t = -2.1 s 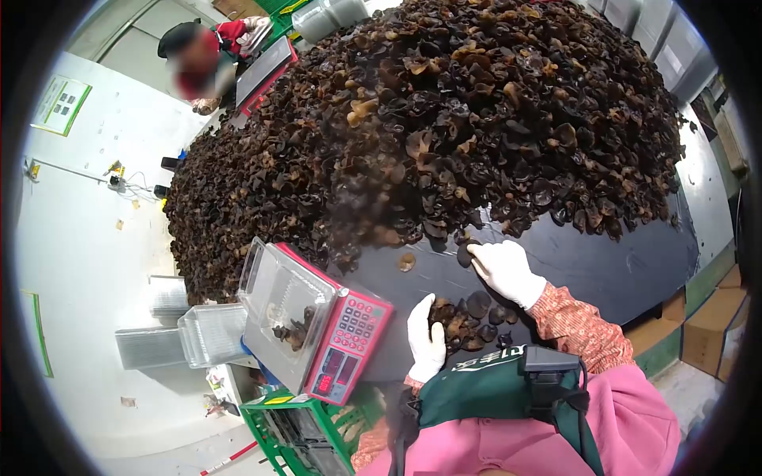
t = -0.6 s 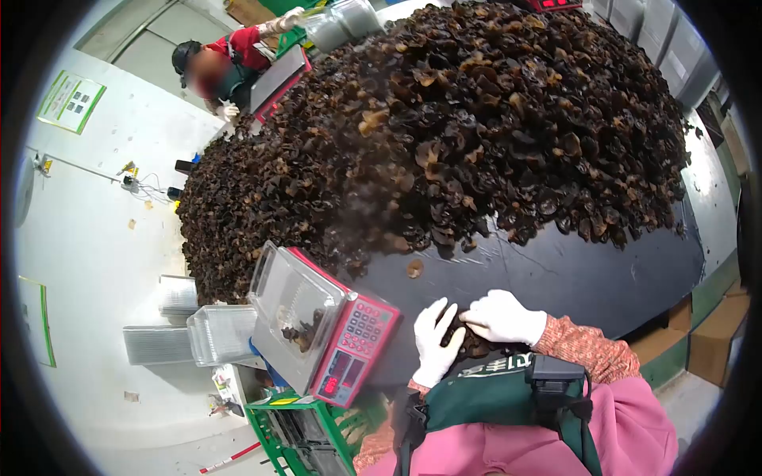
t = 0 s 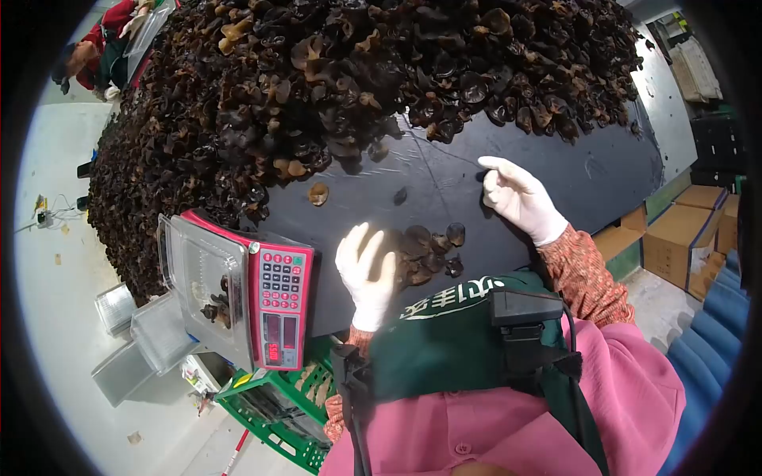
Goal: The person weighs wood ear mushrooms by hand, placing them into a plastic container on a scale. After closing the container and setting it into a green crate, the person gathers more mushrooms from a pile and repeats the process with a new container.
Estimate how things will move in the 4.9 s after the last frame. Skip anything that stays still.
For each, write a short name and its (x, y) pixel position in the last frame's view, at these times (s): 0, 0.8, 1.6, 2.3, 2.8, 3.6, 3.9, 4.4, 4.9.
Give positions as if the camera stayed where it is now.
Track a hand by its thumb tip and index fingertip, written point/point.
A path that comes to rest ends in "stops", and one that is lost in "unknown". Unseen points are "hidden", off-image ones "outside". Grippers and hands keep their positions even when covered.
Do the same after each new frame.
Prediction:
light brown mushroom piece: (318, 193) (318, 193) (318, 193) (556, 191) (574, 200) stops
left hand: (388, 254)/(380, 234) (388, 255)/(378, 232) (387, 257)/(378, 236) (382, 259)/(365, 231) stops
right hand: (505, 168)/(480, 163) (433, 186)/(426, 180) (350, 202)/(345, 196) (557, 196)/(557, 186) (438, 132)/(448, 117) (436, 224)/(437, 218) (425, 207)/(410, 195) (436, 144)/(433, 132) (451, 137)/(445, 138)

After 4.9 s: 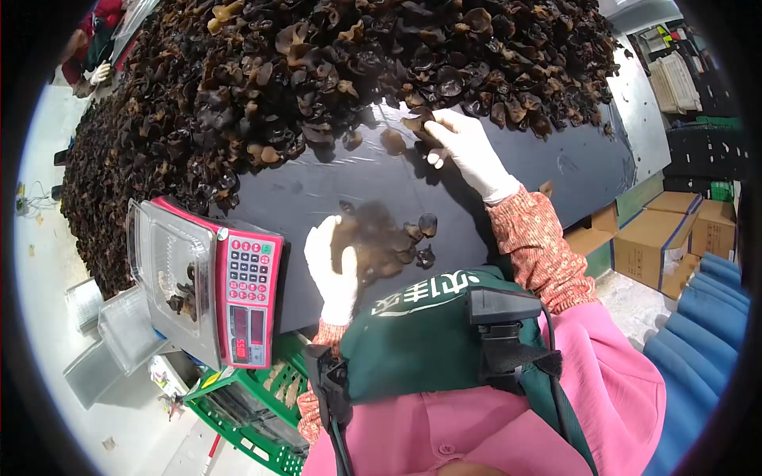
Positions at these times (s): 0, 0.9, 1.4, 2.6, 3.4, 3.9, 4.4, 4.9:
dark brown mushroom piece: (420, 126) (453, 176) (569, 197) hidden hidden hidden hidden hidden
ruffled brown mushroom clump: hidden hidden hidden hidden (475, 134) (472, 136) (473, 149) (534, 207)
right hand: (426, 125)/(420, 127) (471, 167)/(458, 166) (393, 145)/(389, 125) (573, 166)/(590, 146) (509, 185)/(502, 168) (475, 153)/(482, 128) (494, 154)/(482, 141) (549, 204)/(538, 194)

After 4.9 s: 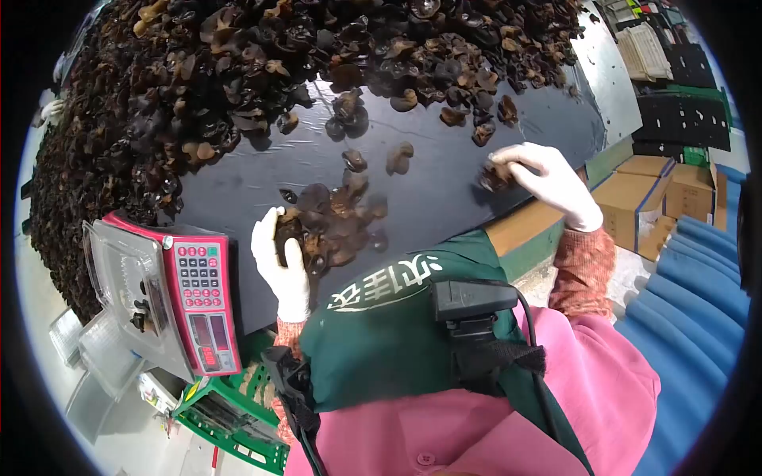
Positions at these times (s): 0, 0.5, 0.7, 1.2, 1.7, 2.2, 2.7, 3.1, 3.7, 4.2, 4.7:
glossy black mushroom clump: (346, 117) (346, 117) (346, 117) (346, 117) (349, 114) (295, 170) stops
right hand: (511, 171)/(497, 162) (398, 172)/(385, 153) (367, 203)/(355, 177) (485, 166)/(485, 156) (363, 101)/(354, 92) (365, 120)/(365, 99) (384, 149)/(373, 125) (512, 153)/(523, 110) (454, 190)/(441, 174) (498, 107)/(498, 95) (411, 171)/(408, 140)

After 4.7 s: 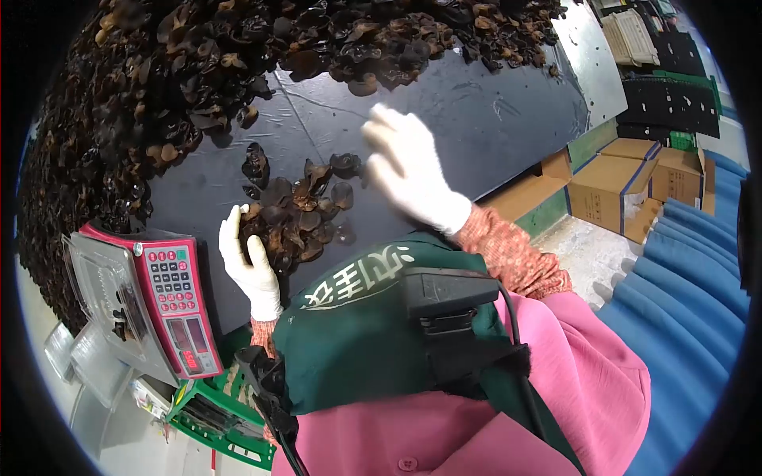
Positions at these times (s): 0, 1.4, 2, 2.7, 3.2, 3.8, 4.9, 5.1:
right hand: (376, 159)/(371, 126) (498, 156)/(492, 127) (370, 144)/(360, 118) (457, 120)/(451, 104) (373, 177)/(359, 147) (335, 201)/(318, 181) (343, 93)/(334, 77) (340, 119)/(325, 106)

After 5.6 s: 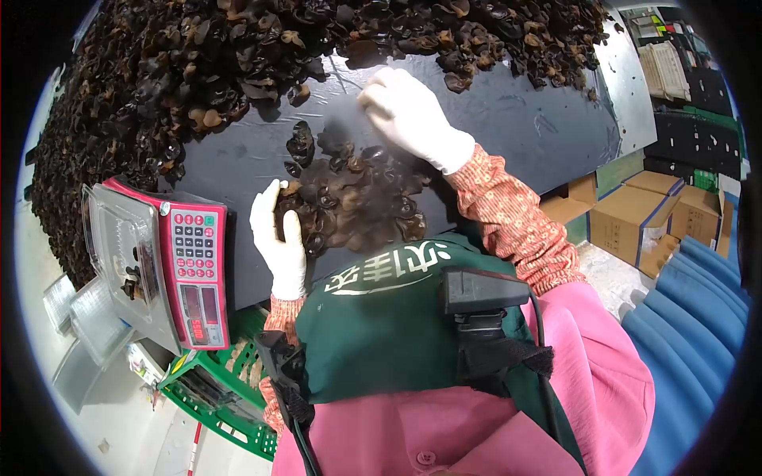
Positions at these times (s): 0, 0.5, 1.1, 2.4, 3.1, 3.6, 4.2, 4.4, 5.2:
handful of wood ear mushrooms: (354, 200) (354, 200) (354, 200) (331, 216) (334, 212) (340, 210) (337, 224) (331, 225) (321, 224)
left hand: (288, 208)/(277, 183) (289, 208)/(278, 182) (291, 211)/(278, 184) (334, 260)/(282, 202) (341, 237)/(311, 195) (336, 231)/(305, 186) (343, 237)/(322, 196) (327, 241)/(314, 199) (304, 230)/(289, 181)
right hand: (370, 108)/(363, 98) (513, 149)/(504, 128) (443, 138)/(437, 127) (387, 222)/(351, 162) (362, 227)/(322, 197) (355, 226)/(326, 191) (355, 226)/(322, 200) (348, 216)/(316, 199) (338, 225)/(302, 181)

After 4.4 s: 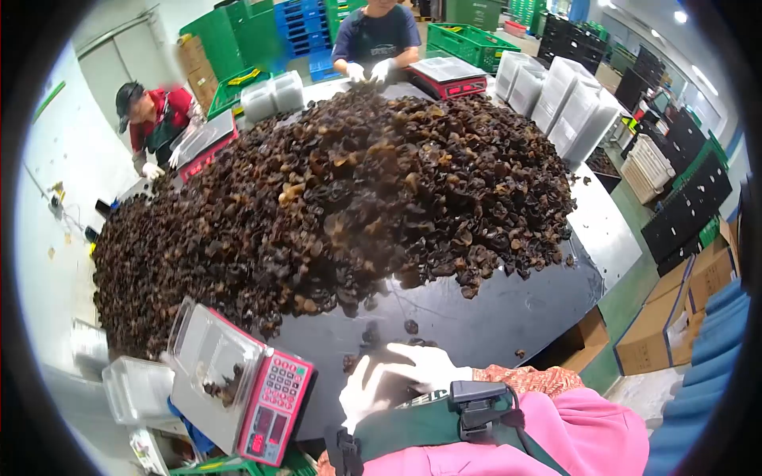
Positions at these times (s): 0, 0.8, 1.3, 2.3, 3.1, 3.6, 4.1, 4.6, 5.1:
handful of wood ear mushrooms: (392, 381) (388, 378) (331, 351) (219, 369) stops
left hand: (386, 394)/(382, 366) (373, 384)/(370, 352) (306, 370)/(292, 338) (198, 403)/(179, 392) (222, 404)/(210, 400) (215, 422)/(198, 415) (207, 428)/(193, 422) (211, 430)/(199, 422) (216, 433)/(201, 425)
right hand: (402, 377)/(383, 366) (396, 382)/(377, 353) (329, 353)/(307, 337) (353, 323)/(343, 299) (366, 324)/(359, 323) (216, 387)/(196, 380) (371, 356)/(364, 352) (375, 340)/(366, 336) (344, 342)/(342, 336)

